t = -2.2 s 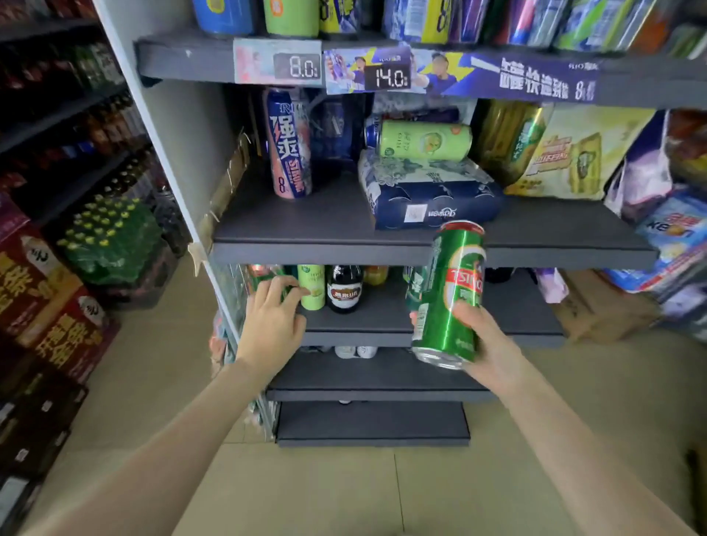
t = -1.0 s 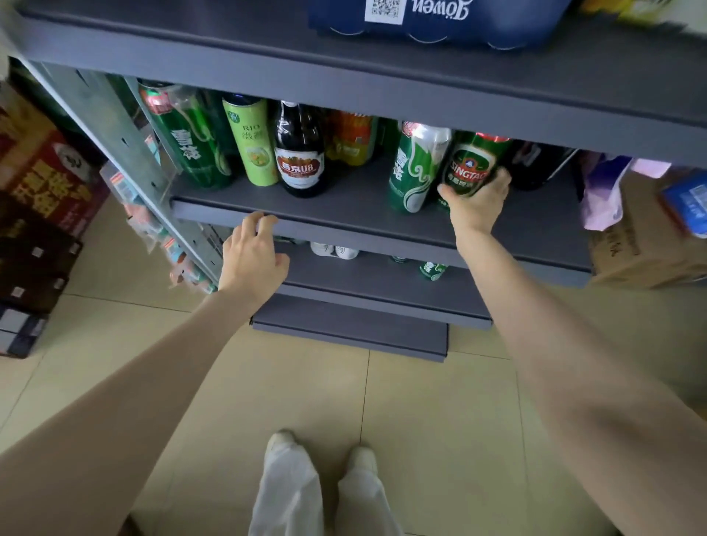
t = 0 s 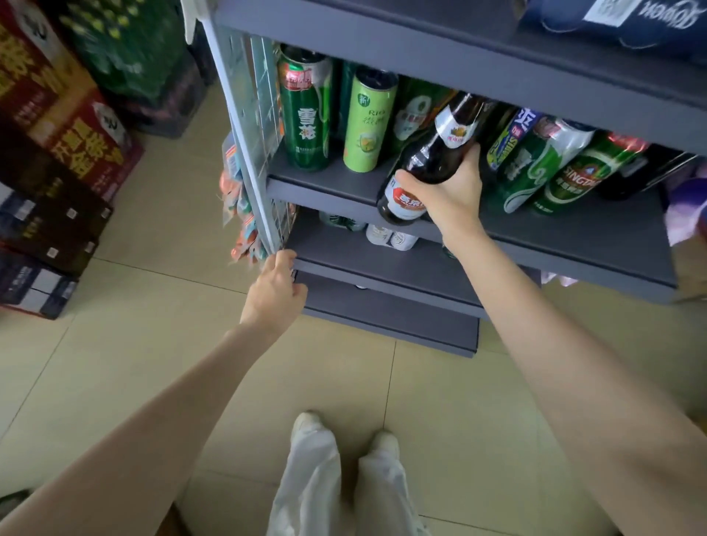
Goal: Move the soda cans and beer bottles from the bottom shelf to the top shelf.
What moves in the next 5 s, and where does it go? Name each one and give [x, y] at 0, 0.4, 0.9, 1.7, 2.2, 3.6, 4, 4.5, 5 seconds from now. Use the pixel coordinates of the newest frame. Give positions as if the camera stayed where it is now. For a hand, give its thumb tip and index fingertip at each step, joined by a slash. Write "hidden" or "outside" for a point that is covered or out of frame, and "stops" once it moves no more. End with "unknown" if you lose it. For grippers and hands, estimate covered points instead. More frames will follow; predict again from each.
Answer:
dark beer bottle with purple cap: [431, 160] [418, 294] [378, 335] [412, 292] [408, 297] [410, 303] stops
left hand: [293, 284]/[291, 256] [306, 311]/[306, 286] [318, 330]/[323, 310] [340, 320]/[340, 301] [350, 319]/[356, 302] [417, 285]/[428, 268] [417, 254]/[434, 229] [391, 246]/[402, 208] [447, 235]/[451, 192]
right hand: [398, 173]/[441, 145] [384, 320]/[412, 282] [366, 349]/[381, 328] [398, 294]/[420, 287] [398, 312]/[417, 298] [478, 297]/[509, 267] [527, 257]/[571, 237] [577, 170]/[669, 124] [541, 186]/[589, 170]

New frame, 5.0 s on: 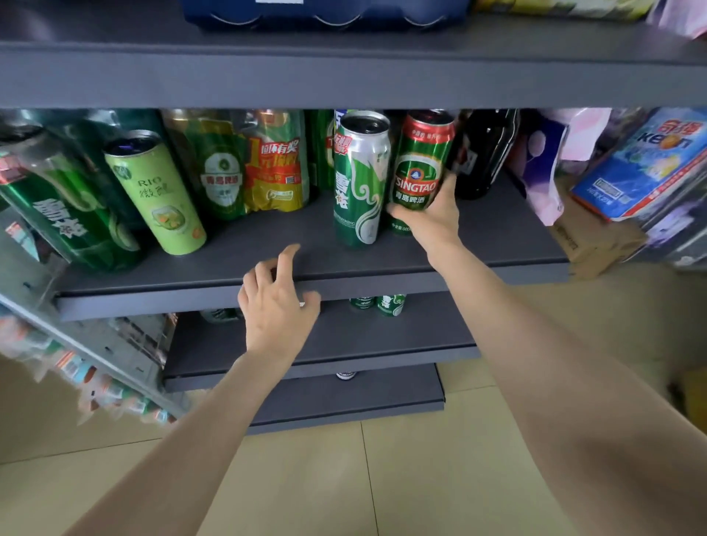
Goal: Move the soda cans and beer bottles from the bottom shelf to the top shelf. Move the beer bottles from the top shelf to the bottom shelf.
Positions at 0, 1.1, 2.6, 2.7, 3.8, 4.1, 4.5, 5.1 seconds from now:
green Tsingtao can with red top: [420, 168] [426, 156] [446, 173] stops
green and white Snow beer can: [360, 178] [302, 167] [327, 169] stops
blue RIO can with green fruit print: hidden [358, 154] [629, 180] outside hidden hidden hidden hidden
left hand: [305, 290]/[290, 242] [320, 224]/[291, 213] [369, 186]/[388, 139] outside unknown
right hand: [386, 205]/[426, 177] [403, 199]/[447, 178] [545, 283]/[629, 170] [656, 112]/outside unknown

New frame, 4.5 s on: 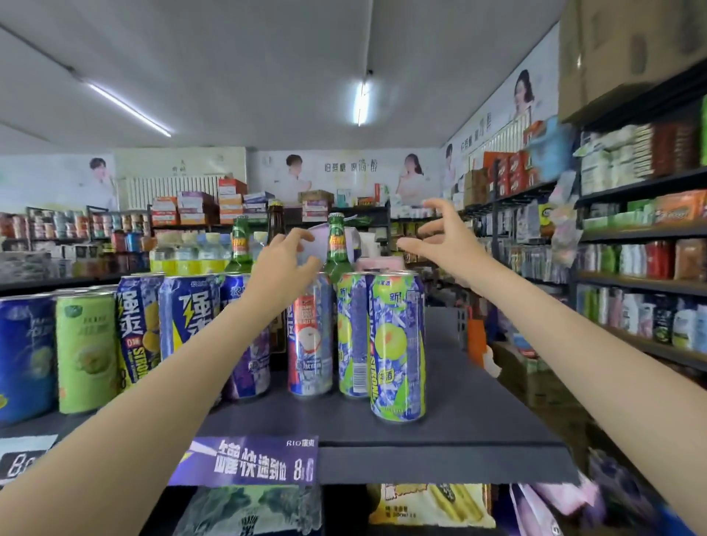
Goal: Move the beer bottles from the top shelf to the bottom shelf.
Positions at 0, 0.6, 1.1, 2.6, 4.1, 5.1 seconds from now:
green glass beer bottle: [337, 252] [343, 257] [350, 242] outside outside outside
left hand: [314, 252]/[314, 235] [312, 258]/[323, 238] [315, 257]/[318, 234] outside outside outside
right hand: [396, 238]/[417, 203] [330, 263]/[329, 209] [338, 232]/[342, 185] outside outside outside

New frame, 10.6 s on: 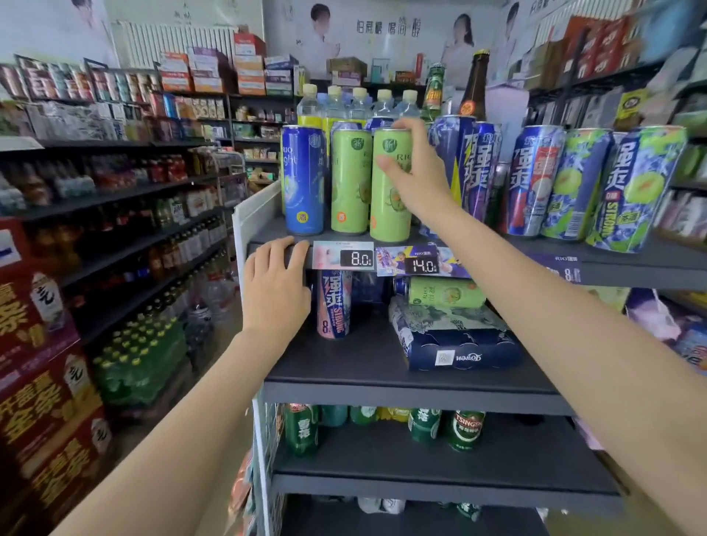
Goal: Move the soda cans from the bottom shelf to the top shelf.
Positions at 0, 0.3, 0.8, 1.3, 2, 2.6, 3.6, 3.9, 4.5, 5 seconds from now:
slim light green RIO can: [391, 185] [386, 186] [377, 185] [366, 182] stops
blue and yellow RIO Strong can: hidden hidden hidden hidden [384, 186] [502, 14] [514, 195] stops
brown beer bottle with yellow label: [475, 91] [475, 91] [475, 91] [475, 91] [475, 91] [475, 91] [475, 91] [475, 91] [473, 106] [484, 90]
left hand: [291, 295]/[296, 253] [294, 292]/[295, 254] [300, 278]/[297, 255] [304, 255]/[298, 245] [379, 142]/[366, 121] [372, 142]/[363, 120] [380, 135]/[373, 113] [423, 70]/[410, 41] [448, 102]/[432, 57] [442, 120]/[427, 70]
right hand: [379, 155]/[389, 129] [365, 183]/[389, 128] [360, 198]/[380, 126] [351, 190]/[374, 113] [381, 142]/[362, 118] outside [498, 116]/[514, 103] [485, 87]/[508, 60] [462, 108]/[468, 92] [478, 66]/[483, 52]

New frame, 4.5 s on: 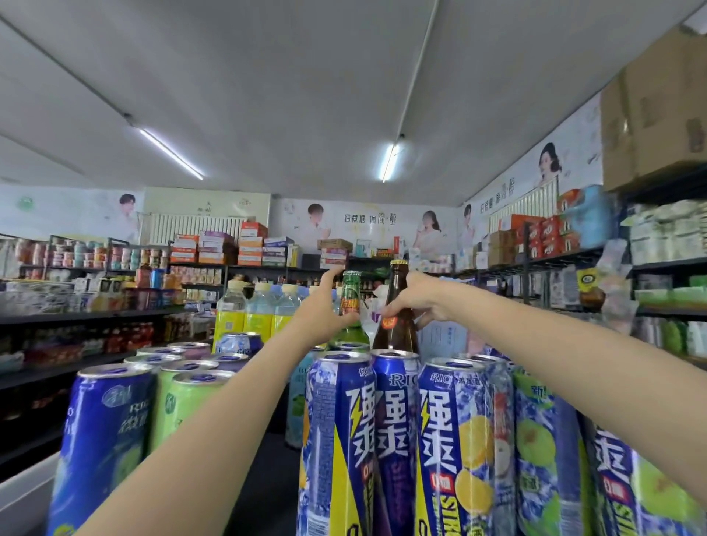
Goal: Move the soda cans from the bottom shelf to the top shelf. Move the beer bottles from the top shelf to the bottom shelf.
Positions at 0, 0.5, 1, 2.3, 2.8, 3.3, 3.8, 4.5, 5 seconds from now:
brown beer bottle with yellow label: [395, 315] [406, 299] [426, 207] hidden hidden outside outside hidden hidden
left hand: [361, 313]/[341, 266] [360, 331]/[342, 276] [338, 282]/[320, 238] unknown
right hand: [382, 317]/[391, 298] [394, 275]/[401, 259] [428, 149]/[450, 139] unknown

